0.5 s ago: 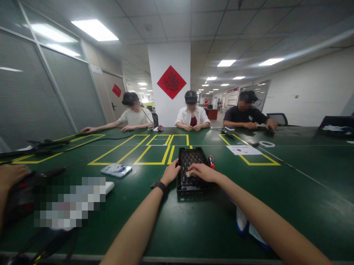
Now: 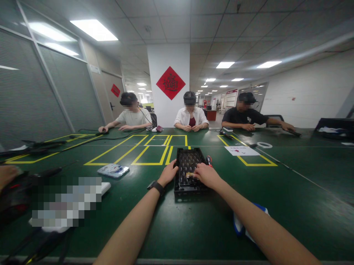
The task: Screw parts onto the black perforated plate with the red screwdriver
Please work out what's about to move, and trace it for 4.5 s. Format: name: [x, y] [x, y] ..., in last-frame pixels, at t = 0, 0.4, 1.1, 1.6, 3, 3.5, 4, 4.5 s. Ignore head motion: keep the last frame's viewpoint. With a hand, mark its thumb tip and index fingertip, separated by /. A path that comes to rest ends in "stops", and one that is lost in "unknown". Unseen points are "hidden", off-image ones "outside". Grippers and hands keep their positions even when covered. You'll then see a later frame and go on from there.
small brass-colored part: [190, 175] [182, 182] [186, 187] stops
right hand: [193, 175]/[196, 176] [189, 180]/[186, 180] [190, 187]/[189, 186] [188, 188]/[186, 184] [188, 186]/[187, 184] [188, 186]/[186, 185] [188, 183]/[186, 183] [188, 187]/[187, 187]

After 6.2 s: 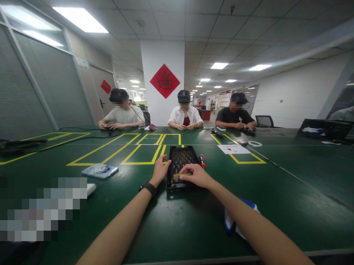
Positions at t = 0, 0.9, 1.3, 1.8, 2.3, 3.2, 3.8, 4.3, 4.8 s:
small brass-colored part: [178, 177] [178, 185] [177, 184] [181, 183] [181, 183] [178, 185] stops
left hand: [171, 160]/[169, 156] [170, 164]/[170, 159] [169, 163]/[170, 161] [188, 165]/[190, 165] [184, 165]/[183, 164] [173, 163]/[171, 159] stops
right hand: [181, 178]/[181, 176] [181, 185]/[180, 185] [181, 185]/[181, 184] [160, 205]/[143, 208] [172, 184]/[166, 173] [182, 186]/[182, 186] stops

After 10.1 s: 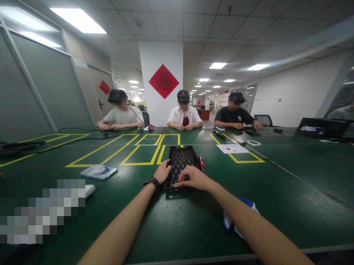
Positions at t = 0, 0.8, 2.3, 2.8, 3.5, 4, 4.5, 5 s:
left hand: [170, 166]/[171, 160] [170, 166]/[171, 160] [170, 166]/[171, 160] [170, 166]/[171, 160] [170, 165]/[171, 159] [181, 165]/[181, 165] [184, 161]/[183, 163] [181, 167]/[182, 172]
right hand: [180, 186]/[180, 182] [180, 186]/[180, 184] [180, 186]/[180, 184] [180, 185]/[180, 183] [180, 179]/[181, 180] [194, 157]/[191, 166] [189, 164]/[189, 163] [181, 169]/[182, 170]

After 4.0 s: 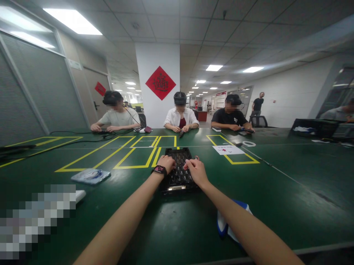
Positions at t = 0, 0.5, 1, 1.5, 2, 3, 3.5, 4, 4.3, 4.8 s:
red and black screwdriver: [197, 158] [197, 158] [197, 158] [197, 158] [197, 158] [197, 160] [197, 161] [214, 154] [225, 166] [218, 166]
left hand: [176, 168]/[175, 168] [179, 164]/[178, 166] [174, 170]/[175, 175] [163, 169]/[163, 166] [164, 170]/[164, 166] [163, 172]/[163, 166] stops
right hand: [188, 160]/[185, 168] [183, 167]/[183, 166] [175, 172]/[176, 173] [166, 185]/[168, 186] [167, 185]/[168, 186] [192, 162]/[192, 162] [199, 164]/[200, 169] [209, 157]/[205, 160] [219, 167]/[215, 168] [218, 171]/[217, 175]

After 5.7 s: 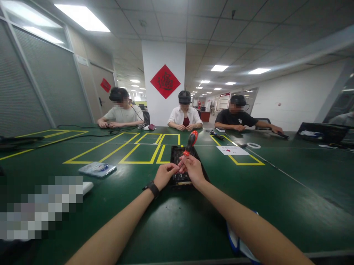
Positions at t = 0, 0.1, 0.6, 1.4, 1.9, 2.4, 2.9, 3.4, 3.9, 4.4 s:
red and black screwdriver: [189, 148] [191, 151] [192, 151] [194, 150] [191, 151] [195, 154] stops
left hand: [179, 168]/[179, 171] [181, 171]/[180, 173] [184, 174]/[183, 173] stops
right hand: [184, 159]/[181, 160] [185, 160]/[182, 160] [186, 162]/[182, 160] [186, 162]/[183, 159] [185, 162]/[183, 160] [188, 161]/[188, 155] [192, 159]/[188, 156] stops

